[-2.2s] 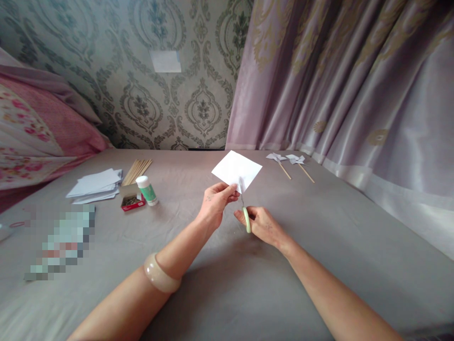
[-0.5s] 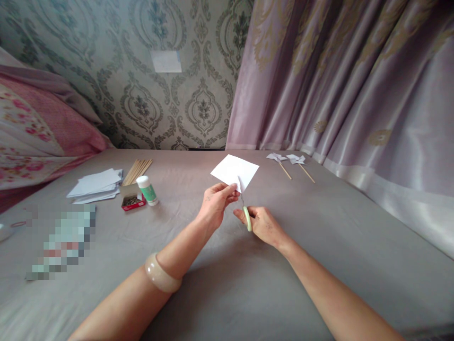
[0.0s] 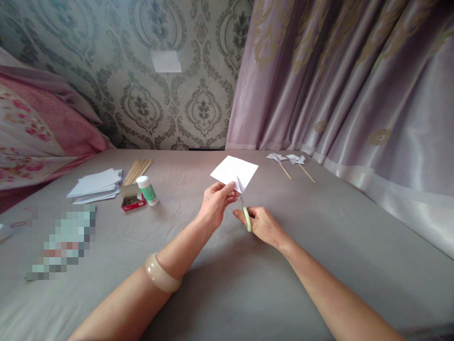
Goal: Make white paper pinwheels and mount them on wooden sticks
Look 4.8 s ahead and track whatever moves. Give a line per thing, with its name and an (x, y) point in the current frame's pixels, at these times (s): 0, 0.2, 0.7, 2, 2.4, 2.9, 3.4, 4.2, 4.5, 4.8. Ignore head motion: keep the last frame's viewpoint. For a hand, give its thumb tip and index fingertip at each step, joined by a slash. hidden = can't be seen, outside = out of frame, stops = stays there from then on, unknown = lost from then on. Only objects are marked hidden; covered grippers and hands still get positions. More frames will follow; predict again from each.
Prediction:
white paper square: (234, 172) (232, 172) (232, 170) (235, 187) (239, 192) (241, 192) (249, 182) (224, 169) (228, 165) (229, 169)
scissors with pale green handles: (244, 207) (243, 209) (243, 208) (271, 188) (268, 189) (268, 190) (275, 190) (248, 206) (246, 209) (246, 211)
left hand: (238, 182)/(234, 187) (233, 181)/(231, 185) (233, 182)/(231, 184) (229, 192)/(229, 188) (235, 194)/(235, 190) (235, 191)/(234, 190) (248, 198)/(244, 200) (233, 185)/(228, 188) (236, 185)/(232, 187) (238, 186)/(234, 188)
right hand: (233, 214)/(249, 224) (232, 216)/(248, 226) (232, 216)/(249, 225) (255, 191)/(259, 197) (252, 195)/(263, 203) (252, 197)/(262, 204) (258, 192)/(260, 197) (236, 213)/(249, 224) (235, 216)/(248, 225) (235, 217)/(249, 226)

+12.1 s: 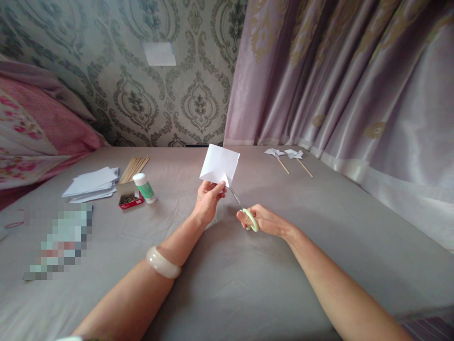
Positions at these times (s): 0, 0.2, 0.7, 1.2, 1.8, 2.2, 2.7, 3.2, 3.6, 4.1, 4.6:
white paper square: (220, 165) (222, 169) (241, 182) (244, 189) (243, 191) (245, 184) (246, 182) (243, 178) (223, 164) (226, 161) (228, 163)
scissors with pale green handles: (243, 210) (256, 193) (278, 179) (269, 183) (263, 187) (273, 184) (275, 188) (269, 189) (249, 198) (244, 207) (242, 207)
left hand: (228, 183)/(223, 180) (227, 185)/(225, 182) (233, 194)/(230, 195) (235, 193)/(234, 194) (237, 198)/(237, 198) (230, 184)/(230, 183) (252, 198)/(247, 195) (247, 196)/(242, 191) (229, 181)/(224, 183) (234, 180)/(227, 184) (236, 181)/(230, 186)
right hand: (235, 216)/(247, 229) (244, 198)/(252, 209) (262, 181)/(268, 193) (253, 191)/(261, 196) (258, 192)/(263, 197) (258, 186)/(263, 194) (258, 186)/(260, 194) (254, 188)/(257, 196) (238, 199)/(247, 215) (232, 213)/(247, 224) (232, 213)/(248, 223)

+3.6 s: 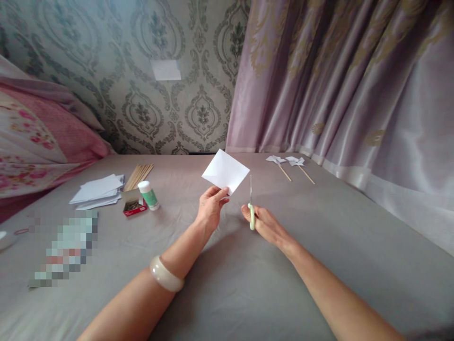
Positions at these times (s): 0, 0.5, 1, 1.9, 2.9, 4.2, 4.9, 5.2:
white paper square: (226, 171) (228, 169) (230, 171) (230, 173) (229, 173) (233, 176) stops
scissors with pale green handles: (251, 206) (246, 214) stops
left hand: (231, 188)/(226, 191) (236, 188)/(229, 192) (238, 189)/(232, 193) (238, 190)/(232, 194) (238, 189)/(232, 192) (243, 192)/(237, 189) stops
right hand: (240, 207)/(249, 223) (234, 221)/(249, 232) stops

